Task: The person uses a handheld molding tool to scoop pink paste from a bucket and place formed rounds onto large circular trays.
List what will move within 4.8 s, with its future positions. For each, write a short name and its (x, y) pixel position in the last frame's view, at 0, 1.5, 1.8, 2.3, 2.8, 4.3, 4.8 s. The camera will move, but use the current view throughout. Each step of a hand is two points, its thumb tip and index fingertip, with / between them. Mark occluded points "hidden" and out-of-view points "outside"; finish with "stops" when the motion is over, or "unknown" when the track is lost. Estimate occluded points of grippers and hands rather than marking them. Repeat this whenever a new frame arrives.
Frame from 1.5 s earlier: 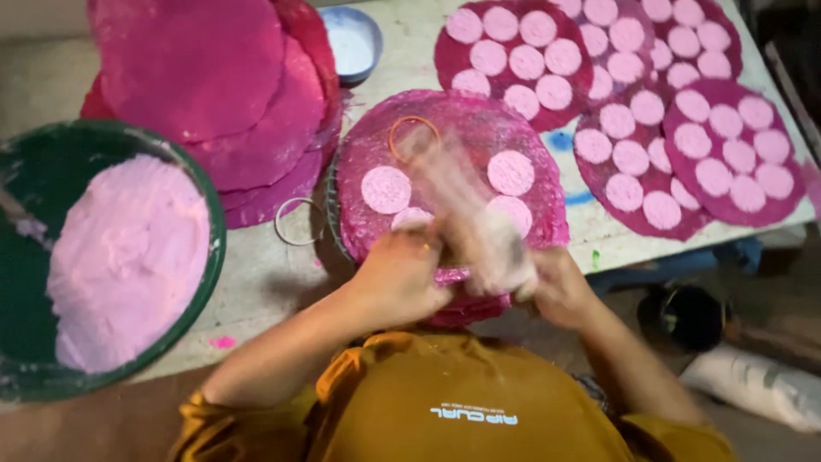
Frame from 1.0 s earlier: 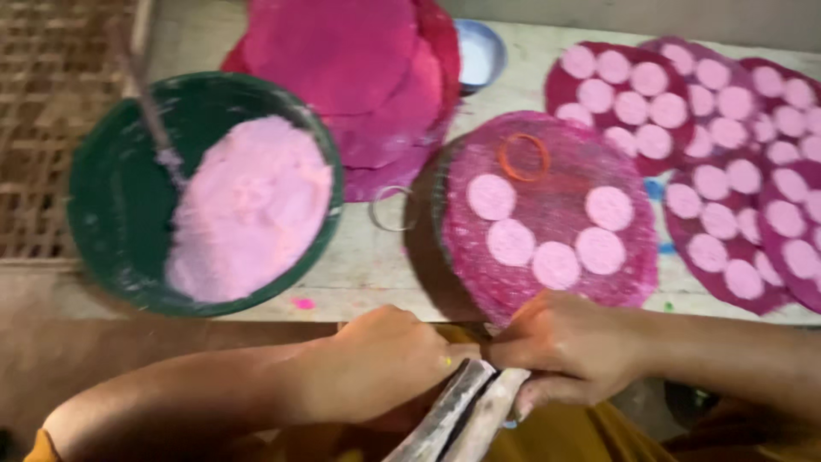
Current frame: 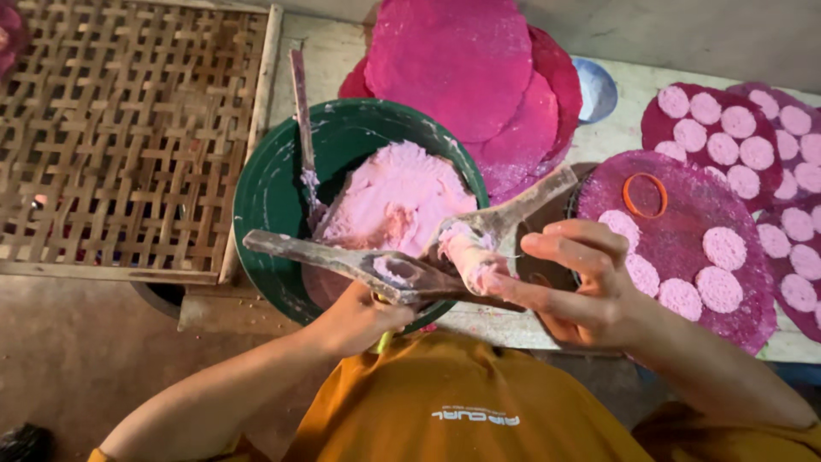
wooden dough press with brass nozzle: (430, 267) (210, 222) (210, 220) (219, 217) (318, 239) (277, 192) (320, 213)
long flat spatula: (303, 122) (330, 173) (357, 219) (392, 291) (422, 223) (387, 236) (406, 236)
left hand: (412, 312)/(428, 284) (250, 239)/(239, 234) (249, 235)/(232, 224) (254, 230)/(233, 216) (345, 265)/(311, 196) (299, 220)/(258, 174) (311, 220)/(281, 168)
right hand: (523, 279)/(496, 287) (356, 172)/(349, 171) (371, 222)/(364, 215) (415, 298)/(382, 289) (444, 227)/(421, 215) (410, 263)/(393, 237) (419, 246)/(408, 232)

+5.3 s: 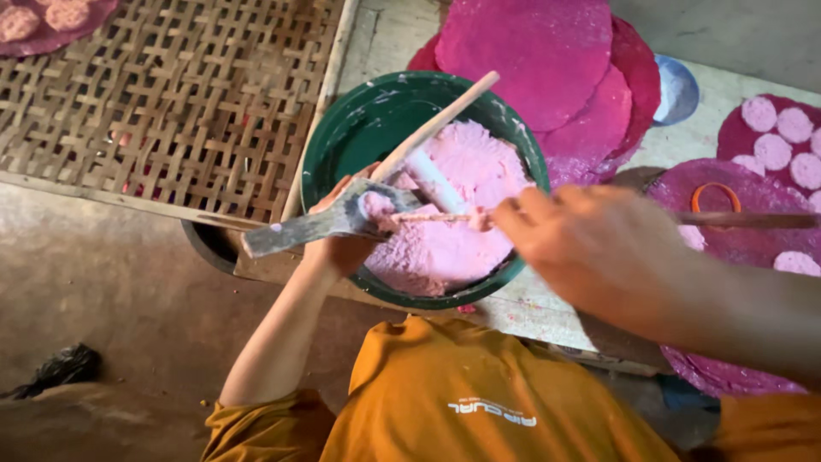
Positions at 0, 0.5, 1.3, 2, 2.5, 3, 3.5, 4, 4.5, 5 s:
wooden dough press with brass nozzle: (375, 193) (353, 175) (442, 187) (645, 356) (778, 337) outside outside (745, 305) (722, 247) (715, 249)
long flat spatula: (552, 219) (520, 210) (433, 265) stops
orange plastic ring: (716, 203) (716, 203) (716, 203) (716, 203) (716, 203) (716, 203) (678, 249) (684, 255) stops
round tray with magenta mesh mats: (738, 263) (738, 263) (738, 263) (738, 263) (738, 263) (691, 285) (729, 277) stops
left hand: (390, 204)/(395, 172) (384, 190)/(367, 147) (427, 251)/(440, 226) (609, 359)/(637, 339) (678, 274)/(697, 248) (602, 237)/(584, 204) (630, 277)/(654, 256) (705, 184)/(752, 186) (652, 154)/(674, 161) (646, 167)/(662, 175)
right hand: (523, 236)/(498, 215) (511, 230)/(488, 210) (484, 248)/(487, 193) (722, 394)/(766, 376) (805, 437)/(742, 360) outside/(792, 353) outside/(777, 327) (810, 336)/(695, 355) (779, 277)/(731, 320) (767, 275)/(745, 329)

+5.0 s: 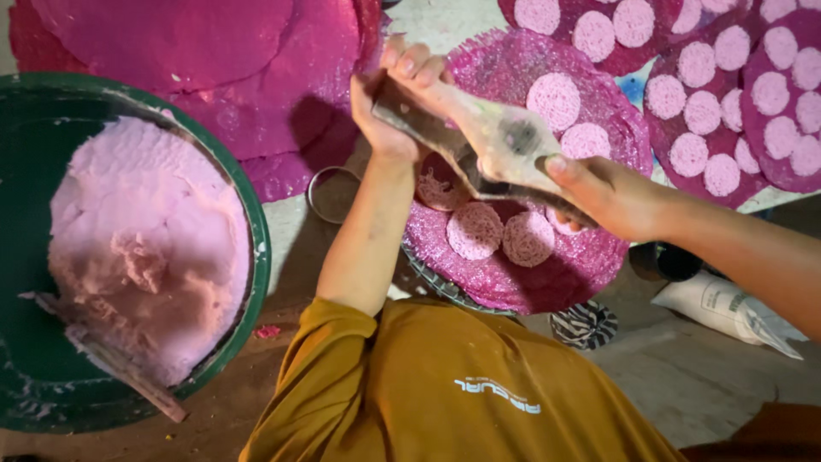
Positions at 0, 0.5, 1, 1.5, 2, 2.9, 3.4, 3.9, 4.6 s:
wooden dough press with brass nozzle: (490, 148) (477, 147) (488, 130) (558, 129) (713, 176) (576, 178) (548, 141) (541, 124) (552, 125)
orange plastic ring: (443, 182) (443, 182) (443, 182) (443, 182) (498, 153) (535, 171) stops
left hand: (360, 67)/(388, 70) (339, 35)/(378, 44) (360, 16)/(401, 26) (433, 167)/(435, 84) (477, 194)/(488, 99) (480, 39)/(553, 52) (431, 46)/(460, 70) (438, 23)/(456, 49) (460, 20)/(473, 44)
right hand: (554, 159)/(562, 218) (536, 166)/(536, 215) (551, 149)/(549, 203) (630, 202)/(567, 216) (746, 262)/(664, 204) (624, 195)/(589, 234) (599, 158)/(603, 211) (589, 147)/(585, 162) (601, 145)/(592, 168)

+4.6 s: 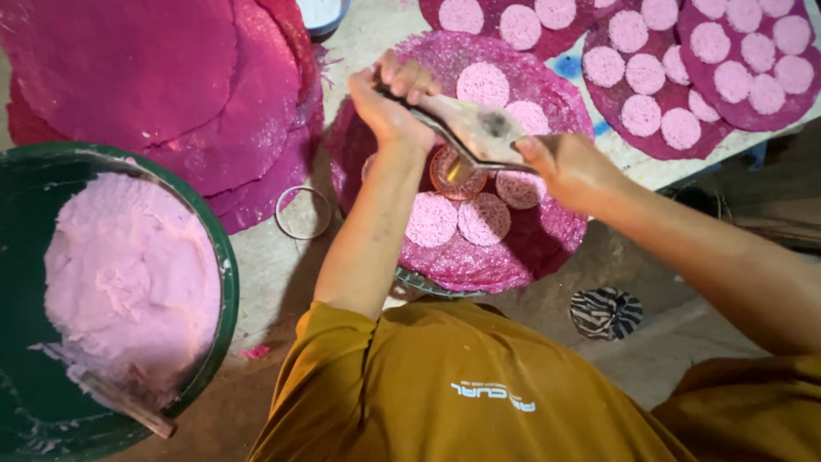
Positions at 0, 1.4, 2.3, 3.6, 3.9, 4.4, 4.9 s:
wooden dough press with brass nozzle: (475, 132) (636, 138) (685, 184) (552, 411) (272, 425) outside outside
orange plastic ring: (458, 172) (468, 173) (463, 174) (445, 92) stops
left hand: (371, 63)/(386, 80) (443, 193)/(456, 156) (461, 207)/(460, 121) (500, 395)/(505, 359) outside outside outside
right hand: (521, 140)/(528, 162) (657, 201)/(600, 201) (695, 243)/(626, 234) (695, 428)/(659, 380) (411, 276)/(418, 264) (106, 395)/(106, 363) (115, 339)/(120, 330)

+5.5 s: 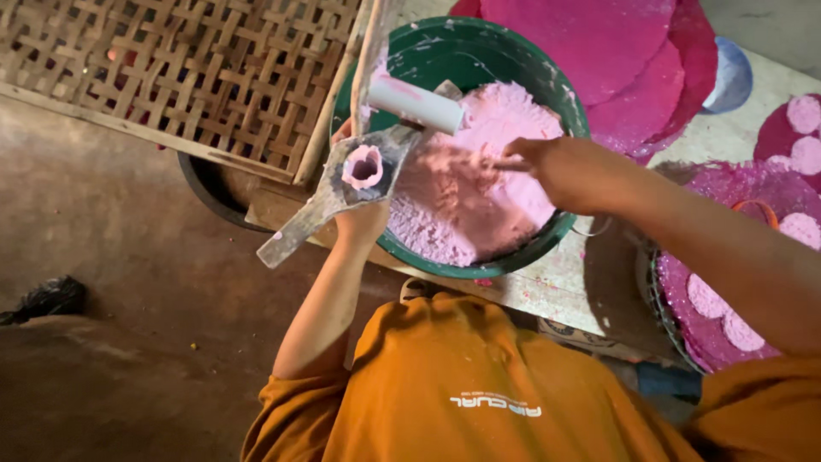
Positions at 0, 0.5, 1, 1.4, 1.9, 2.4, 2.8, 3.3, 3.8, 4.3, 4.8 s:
wooden dough press with brass nozzle: (366, 139) (375, 137) (446, 179) (445, 202) (459, 199) (461, 181) (412, 123) (405, 111) (541, 195) (687, 369) (768, 337)
long flat spatula: (507, 164) (513, 229) (587, 217) (611, 239) (619, 237) (604, 241) (495, 210) (485, 214) (436, 208) (387, 203) (387, 203)
left hand: (382, 149)/(363, 120) (389, 147)/(374, 122) (452, 212)/(445, 153) (473, 228)/(471, 196) (478, 201)/(488, 166) (463, 192)/(461, 138) (423, 146)/(406, 98) (413, 132)/(394, 87) (492, 251)/(502, 243) (634, 364)/(648, 342) (712, 329)/(732, 316)
right hand: (535, 174)/(483, 163) (528, 241)/(492, 226) (614, 235)/(583, 217) (568, 257)/(547, 229) (555, 245)/(537, 218) (541, 242)/(527, 212) (500, 232)/(492, 190) (494, 234)/(488, 202) (554, 215)/(552, 171) (768, 433)/outside (798, 447)/(749, 372)

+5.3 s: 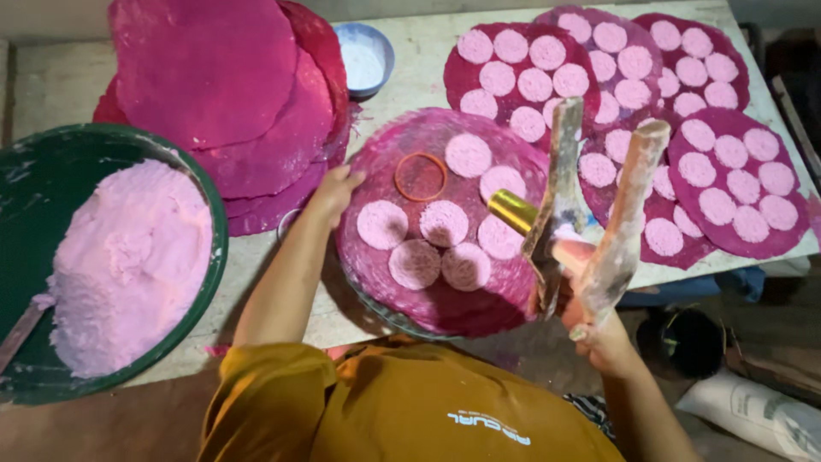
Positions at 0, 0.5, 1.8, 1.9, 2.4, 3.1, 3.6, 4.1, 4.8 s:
wooden dough press with brass nozzle: (580, 244) (536, 219) (378, 180) (375, 184) (388, 177) (387, 174) (414, 158) (528, 191) (510, 208)
orange plastic ring: (421, 177) (379, 203) (358, 201) (358, 201) (358, 201) (358, 201) (358, 201) (375, 194) (342, 254)
round tray with magenta mesh mats: (446, 221) (416, 199) stops
left hand: (363, 177)/(364, 171) (387, 251)/(338, 181) (279, 122)/(296, 124) (275, 129)/(294, 129) (302, 122)/(318, 124) (306, 111)/(327, 112) (331, 132)/(350, 116) (388, 241)/(358, 162) (368, 271)/(323, 203)
right hand: (581, 336)/(570, 262) (529, 300)/(499, 255) (436, 193)/(453, 244) (427, 196)/(449, 246) (424, 189)/(445, 218) (433, 186)/(454, 228) (456, 198)/(449, 216) (564, 236)/(517, 218) (552, 247)/(509, 242)

